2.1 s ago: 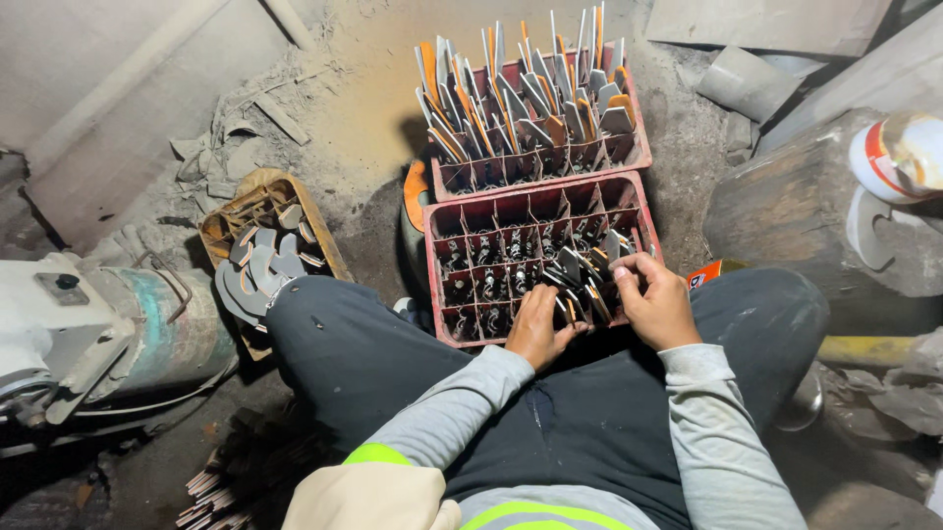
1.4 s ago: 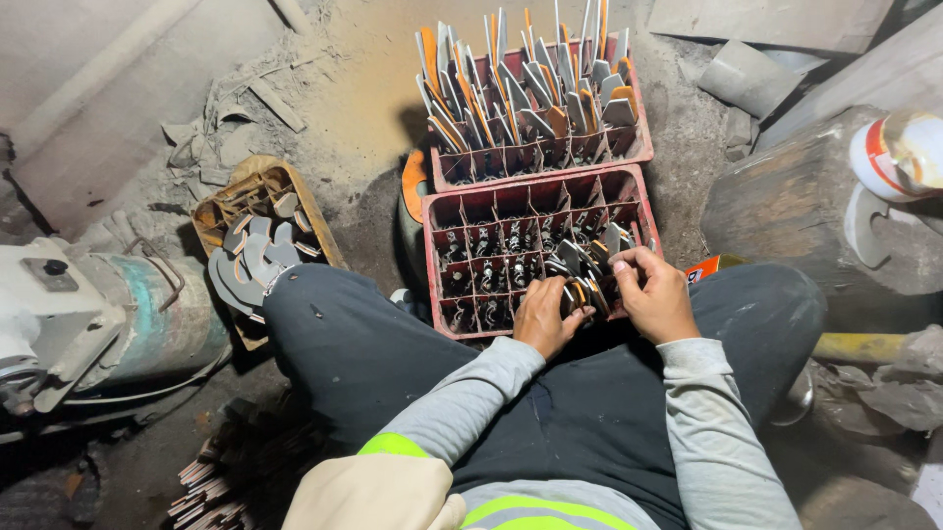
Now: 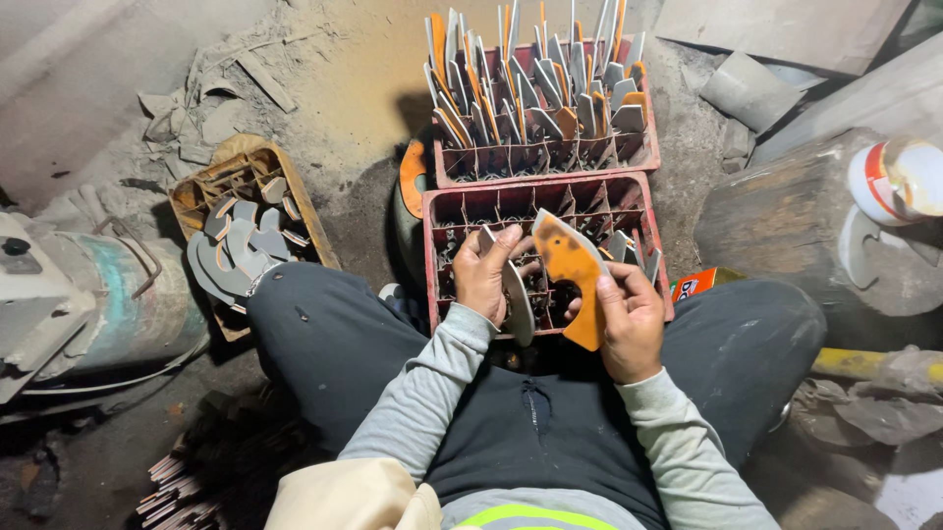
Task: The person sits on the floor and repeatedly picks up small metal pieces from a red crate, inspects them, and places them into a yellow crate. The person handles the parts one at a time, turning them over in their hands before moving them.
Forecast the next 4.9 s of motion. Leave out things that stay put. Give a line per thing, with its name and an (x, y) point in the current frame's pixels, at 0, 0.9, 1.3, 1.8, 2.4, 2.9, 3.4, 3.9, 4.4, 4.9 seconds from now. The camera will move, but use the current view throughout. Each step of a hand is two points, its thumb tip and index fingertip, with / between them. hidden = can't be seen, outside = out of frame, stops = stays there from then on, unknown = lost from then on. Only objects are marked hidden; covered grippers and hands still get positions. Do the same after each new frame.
stack of grey and orange curved plates: (557, 280) (554, 283) (522, 288) (533, 282) (524, 273) (521, 279) (519, 281) (515, 280) (515, 285) (540, 272)
left hand: (515, 233)/(511, 231) (489, 229)/(507, 246) (472, 231)/(501, 249) (516, 235)/(523, 229) (508, 234)/(522, 214) (504, 235)/(521, 215) (510, 241)/(518, 215) (498, 231)/(507, 211) (501, 234)/(509, 217) (559, 266)/(546, 235)
right hand: (600, 278)/(592, 268) (575, 289)/(594, 273) (524, 308)/(558, 264) (535, 311)/(543, 274) (539, 328)/(539, 276) (541, 355)/(538, 289) (535, 355)/(533, 294) (545, 365)/(541, 301) (536, 371)/(535, 309) (552, 306)/(556, 292)

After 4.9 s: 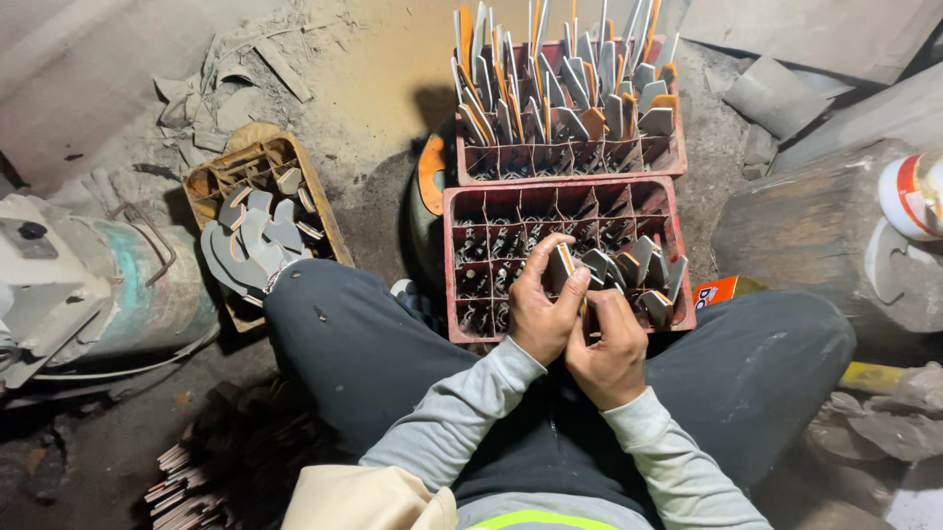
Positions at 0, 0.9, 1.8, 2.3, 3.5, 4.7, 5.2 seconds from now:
stack of grey and orange curved plates: (567, 280) (560, 331) (161, 205) (240, 184) (268, 196) stops
stack of grey and dark curved plates: hidden hidden (580, 262) (580, 262) (622, 280) (600, 264) (599, 262)
left hand: (585, 273)/(572, 241) (522, 250)/(538, 296) (187, 253)/(180, 249) (256, 189)/(253, 198) (583, 263)/(601, 237) (566, 228)/(571, 223) (539, 226)/(540, 215)
right hand: (575, 314)/(581, 299) (580, 307)/(561, 337) (563, 274)/(551, 276) (628, 266)/(615, 267) (689, 255)/(679, 253) (620, 273)/(618, 262) (638, 274)/(630, 268)

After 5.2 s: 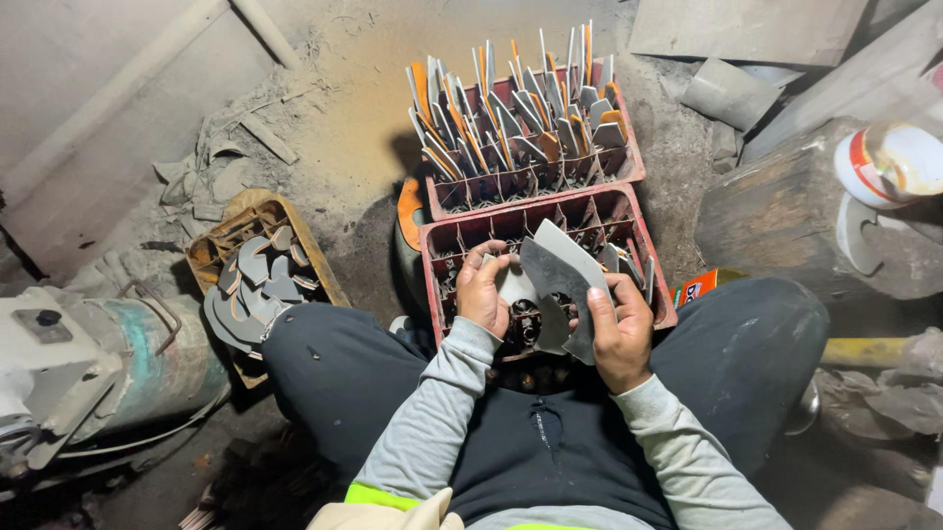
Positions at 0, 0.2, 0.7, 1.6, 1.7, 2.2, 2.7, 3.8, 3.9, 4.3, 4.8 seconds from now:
stack of grey and dark curved plates: (557, 283) (549, 288) (554, 290) (525, 306) (523, 299) (522, 287) (519, 288) (525, 292) (528, 293) (531, 288) (541, 290)
left hand: (500, 255)/(500, 244) (485, 244)/(512, 250) (501, 249)/(517, 256) (490, 247)/(506, 252) (490, 246)/(505, 251) (510, 250)/(520, 236) (507, 253)/(512, 229) (516, 261)/(520, 228) (519, 262)/(522, 229) (532, 267)/(526, 231) (546, 274)/(533, 235)
right hand: (594, 291)/(587, 286) (578, 295)/(571, 291) (562, 301)/(574, 287) (541, 322)/(554, 272) (548, 319)/(542, 281) (547, 324)/(539, 283) (539, 345)/(534, 290) (551, 360)/(544, 301) (551, 363)/(547, 302) (547, 344)/(551, 293) (545, 309)/(557, 296)

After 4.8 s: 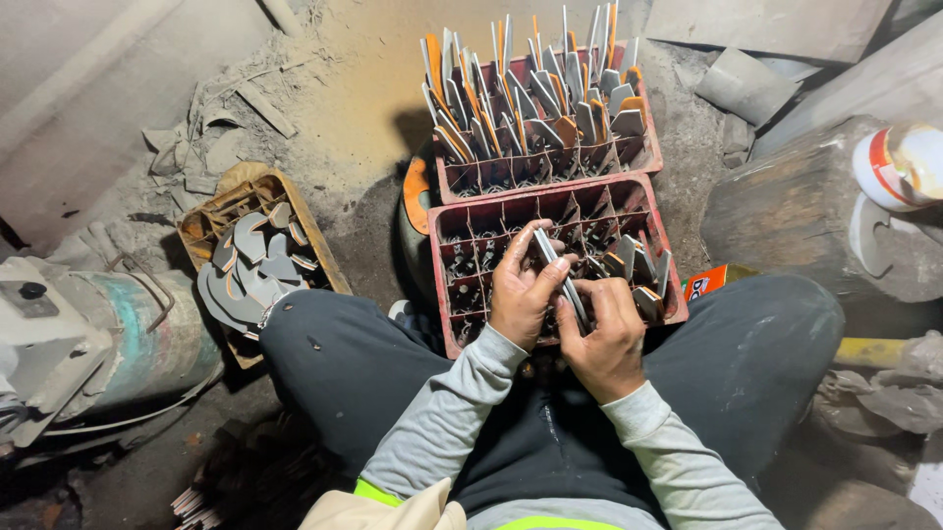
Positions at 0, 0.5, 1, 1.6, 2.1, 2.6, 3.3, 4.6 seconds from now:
stack of grey and dark curved plates: (561, 280) (569, 268) (554, 316) (555, 307) (151, 290) (248, 258) (252, 241) (252, 241)
stack of grey and orange curved plates: hidden hidden hidden hidden hidden hidden (613, 307) (632, 288)
left hand: (562, 263)/(549, 222) (571, 262)/(540, 222) (493, 232)/(508, 275) (525, 290)/(510, 273) (192, 323)/(179, 316) (268, 267)/(245, 269) (487, 257)/(479, 229) (632, 304)/(617, 274)
right hand: (562, 299)/(575, 286) (581, 287)/(589, 288) (586, 290)/(555, 314) (598, 270)/(585, 291) (541, 299)/(533, 298) (522, 306)/(519, 307) (707, 253)/(686, 253) (719, 244)/(693, 246)

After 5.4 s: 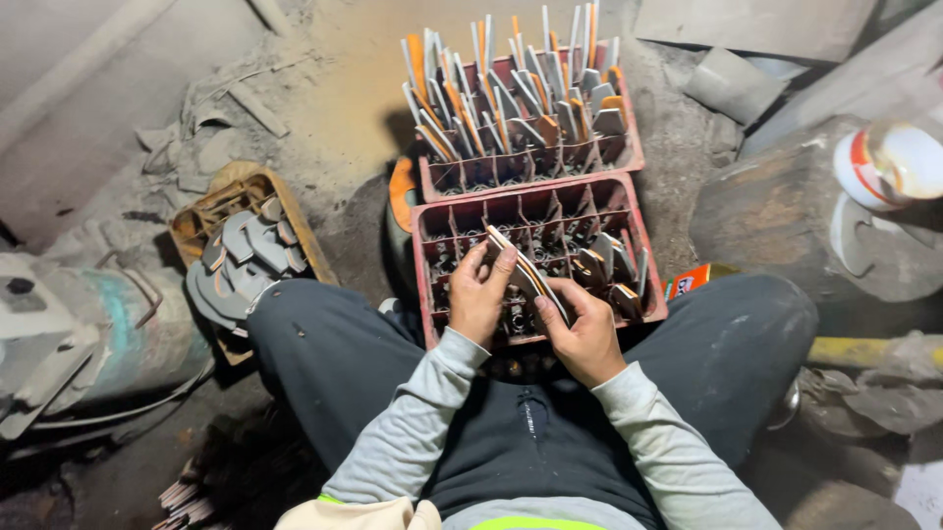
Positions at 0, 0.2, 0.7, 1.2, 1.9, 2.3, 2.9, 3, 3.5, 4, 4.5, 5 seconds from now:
stack of grey and orange curved plates: (526, 275) (512, 285) (512, 292) (511, 293) (499, 288) (499, 288) (490, 289) (492, 289) (488, 300) (489, 303) (491, 310) (495, 297)
left hand: (508, 253)/(508, 241) (477, 257)/(496, 246) (456, 247)/(464, 240) (464, 249)/(479, 252) (454, 246)/(482, 244) (448, 240)/(484, 237) (458, 245)/(480, 242) (457, 246)/(482, 241) (450, 246)/(479, 229) (476, 258)/(485, 241) (473, 258)/(484, 240) (494, 270)/(494, 248)
right hand: (540, 302)/(539, 286) (524, 303)/(526, 288) (566, 282)/(550, 280) (527, 296)/(542, 283) (501, 314)/(526, 273) (508, 317)/(516, 278) (515, 319)/(502, 285) (513, 323)/(503, 288) (504, 356)/(500, 292) (516, 366)/(504, 303) (522, 382)/(508, 309) (509, 344)/(516, 298)

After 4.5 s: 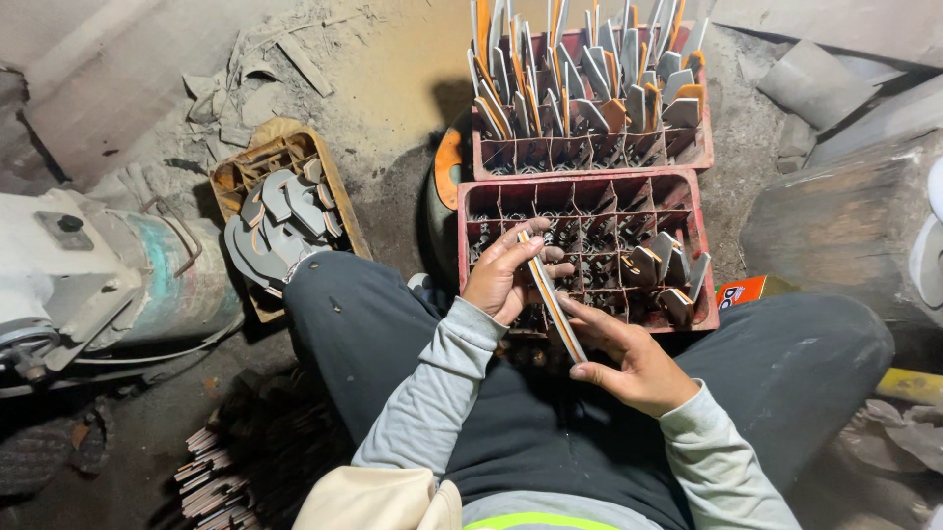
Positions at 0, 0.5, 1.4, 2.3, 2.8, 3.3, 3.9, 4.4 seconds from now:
stack of grey and orange curved plates: (550, 297) (555, 284) (563, 332) (514, 286) (211, 246) (260, 247) (292, 243) (292, 243)
stack of grey and orange curved plates: (676, 306) (676, 306) (676, 306) (676, 306) (676, 306) (676, 306) (676, 306) (699, 297)
left hand: (533, 239)/(545, 221) (552, 253)/(553, 230) (512, 226)/(545, 273) (507, 274)/(517, 275) (216, 265)/(217, 260) (228, 251)/(240, 247) (362, 196)/(364, 176) (612, 291)/(614, 281)
right hand: (574, 375)/(565, 297) (564, 334)/(578, 287) (581, 312)/(565, 313) (573, 242)/(558, 243) (704, 258)/(708, 238) unknown

